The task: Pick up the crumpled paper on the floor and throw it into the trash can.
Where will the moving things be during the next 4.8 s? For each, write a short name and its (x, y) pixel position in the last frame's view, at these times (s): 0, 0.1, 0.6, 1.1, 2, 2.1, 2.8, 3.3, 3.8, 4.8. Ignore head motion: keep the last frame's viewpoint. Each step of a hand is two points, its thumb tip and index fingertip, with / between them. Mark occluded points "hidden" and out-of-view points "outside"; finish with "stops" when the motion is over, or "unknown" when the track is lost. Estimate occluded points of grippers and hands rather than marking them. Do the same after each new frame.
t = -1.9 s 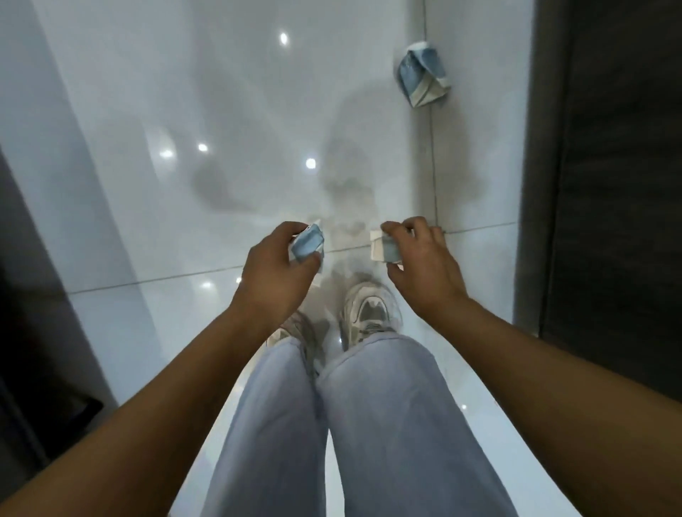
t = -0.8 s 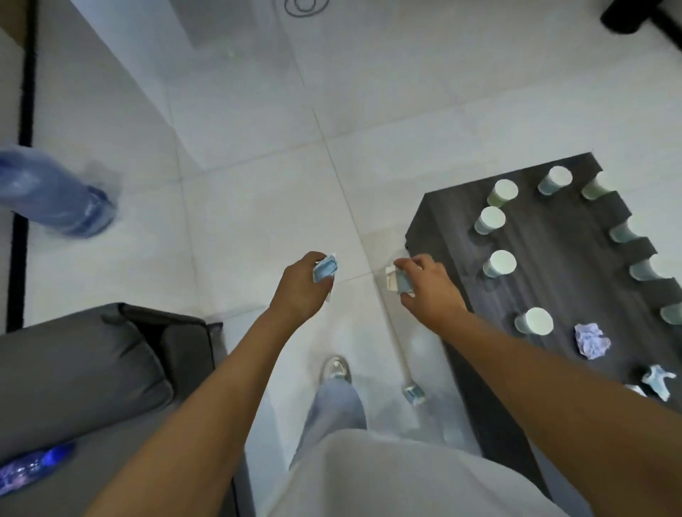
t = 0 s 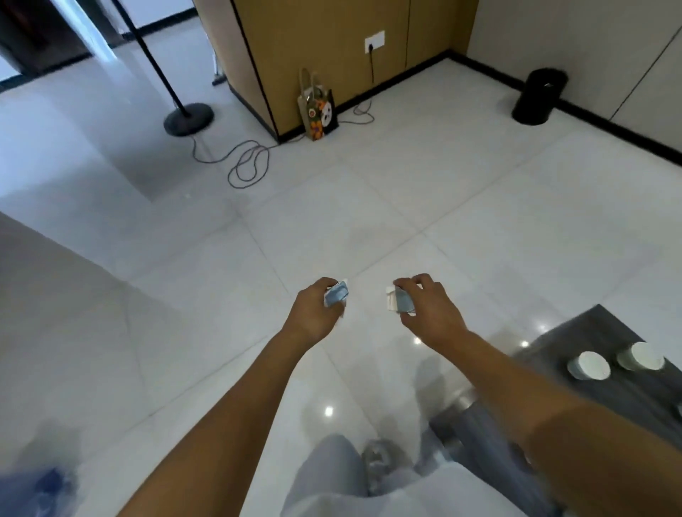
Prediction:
crushed blue and white paper cup: (336, 294) (349, 249) (400, 108) (478, 31) outside outside outside outside (569, 19) hidden
crushed blue and white paper cup: (400, 300) (406, 262) (444, 132) (513, 55) outside outside outside (575, 9) hidden hidden
left hand: (342, 299)/(340, 288) (356, 253)/(354, 243) (401, 110)/(404, 106) (481, 32)/(482, 32) outside outside outside outside (569, 18)/(572, 21) outside
right hand: (405, 312)/(397, 282) (411, 272)/(406, 244) (444, 140)/(448, 121) (510, 60)/(516, 48) outside outside outside (569, 8)/(582, 11) (563, 30)/(574, 36) outside

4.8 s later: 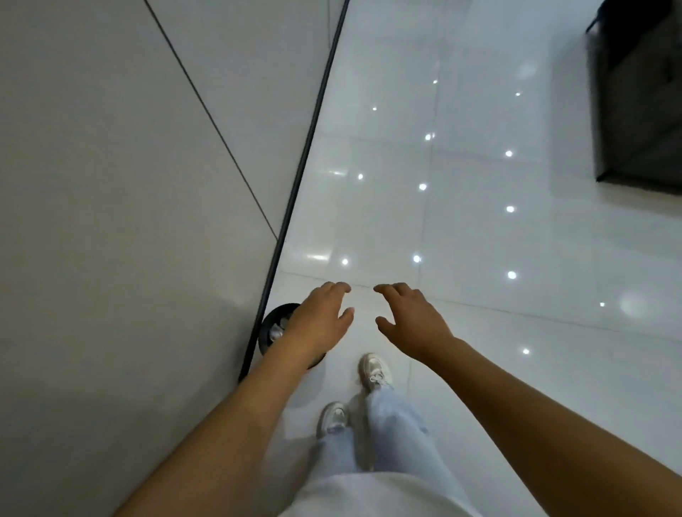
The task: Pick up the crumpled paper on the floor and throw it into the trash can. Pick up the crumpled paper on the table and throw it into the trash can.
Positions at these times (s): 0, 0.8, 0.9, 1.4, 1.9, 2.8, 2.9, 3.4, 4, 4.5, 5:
left hand: (353, 301)/(349, 281) outside outside outside outside outside outside outside outside outside outside
right hand: (377, 314)/(376, 282) outside outside outside outside outside outside outside outside outside outside

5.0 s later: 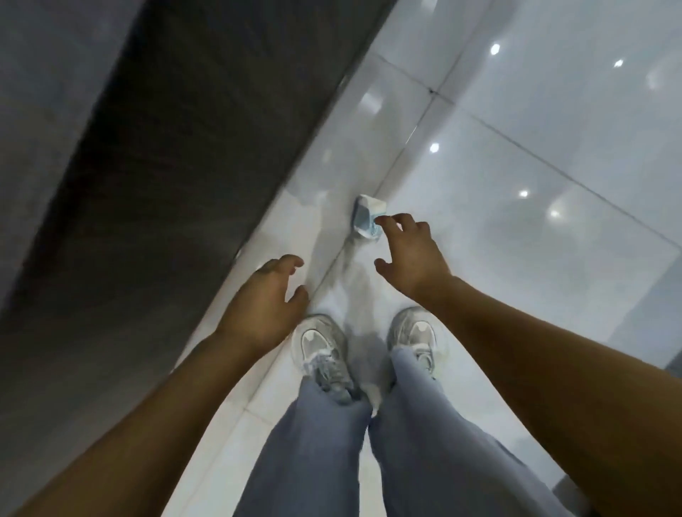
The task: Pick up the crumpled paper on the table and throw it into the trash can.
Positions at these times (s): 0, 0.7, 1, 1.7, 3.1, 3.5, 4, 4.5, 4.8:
crushed blue and white paper cup: (369, 217) (368, 229) (376, 266) hidden hidden hidden hidden hidden hidden
left hand: (303, 283)/(300, 259) (311, 257)/(311, 241) (309, 290)/(308, 259) unknown
right hand: (380, 258)/(380, 219) (370, 245)/(361, 213) (372, 293)/(358, 240) unknown

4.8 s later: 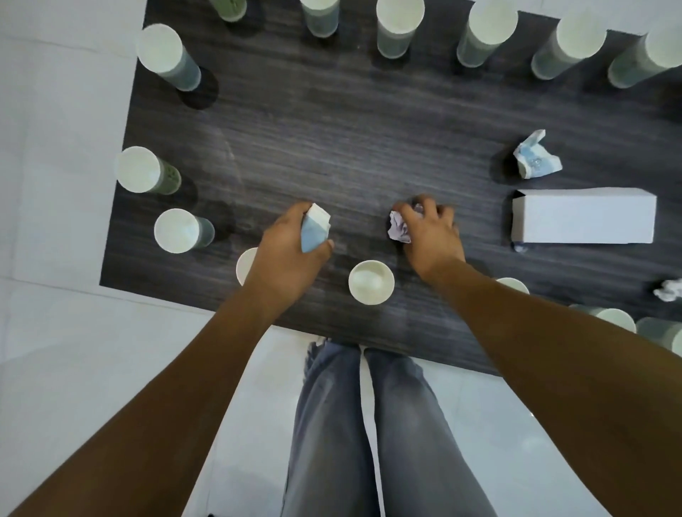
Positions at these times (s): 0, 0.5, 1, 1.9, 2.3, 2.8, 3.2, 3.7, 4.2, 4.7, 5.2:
crushed blue and white paper cup: (314, 228) (257, 221) outside hidden hidden hidden hidden hidden hidden outside outside
crumpled pale purple paper: (402, 225) (367, 216) outside hidden hidden hidden hidden hidden hidden outside outside
left hand: (331, 237)/(312, 203) (279, 231)/(249, 189) outside unknown
right hand: (415, 243)/(400, 210) (385, 232)/(362, 192) outside unknown

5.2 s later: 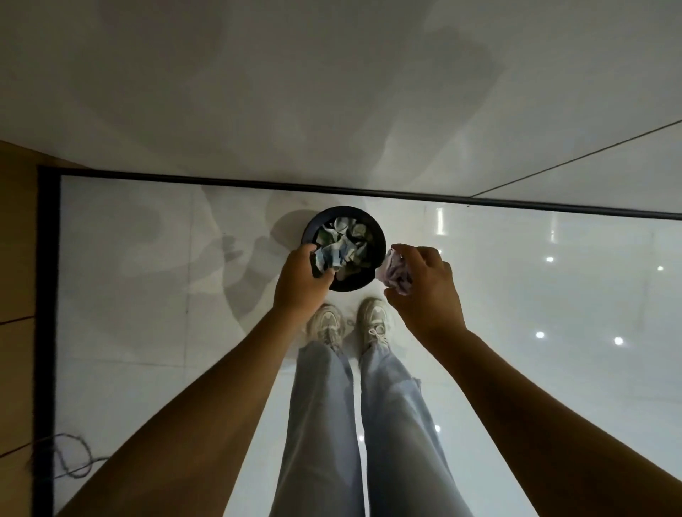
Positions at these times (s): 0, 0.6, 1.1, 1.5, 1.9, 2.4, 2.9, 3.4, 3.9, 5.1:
crumpled pale purple paper: (395, 271) (340, 245) hidden hidden hidden hidden hidden hidden hidden hidden
left hand: (332, 265)/(316, 242) (334, 278)/(329, 252) (540, 393)/(549, 315) unknown
right hand: (389, 289)/(397, 247) (371, 285)/(378, 227) (576, 434)/(674, 341) unknown

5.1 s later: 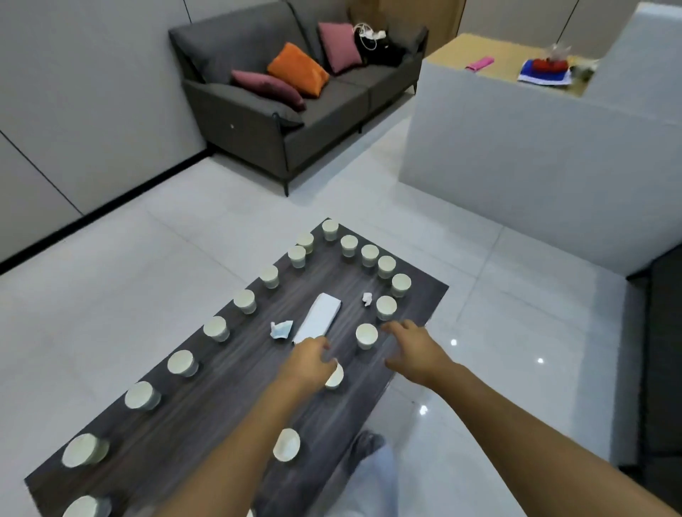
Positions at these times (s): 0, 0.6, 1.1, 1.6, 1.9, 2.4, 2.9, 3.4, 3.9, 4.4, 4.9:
small white paper wad: (367, 300) (367, 300) (367, 300) (367, 300) (360, 299) (331, 311) (291, 350) (283, 378) (271, 390) (245, 447) outside
crumpled white and blue printed paper cup: (281, 329) (281, 329) (281, 329) (281, 329) (281, 329) (281, 329) (281, 329) (279, 337) (278, 352) (258, 393) outside
left hand: (337, 358)/(330, 349) (343, 286)/(336, 286) (341, 283)/(334, 285) (345, 308)/(339, 309) (344, 310)/(338, 312) (337, 310)/(329, 305) (294, 347)/(289, 343) (286, 374)/(281, 372) (273, 384)/(267, 383) (248, 433)/(235, 439) outside
right hand: (384, 357)/(382, 323) (384, 277)/(378, 263) (373, 276)/(365, 270) (367, 306)/(360, 295) (360, 302)/(355, 294) (337, 319)/(320, 304) (303, 333)/(289, 319) (287, 338)/(270, 336) (284, 356)/(264, 351) (272, 397)/(240, 400) outside

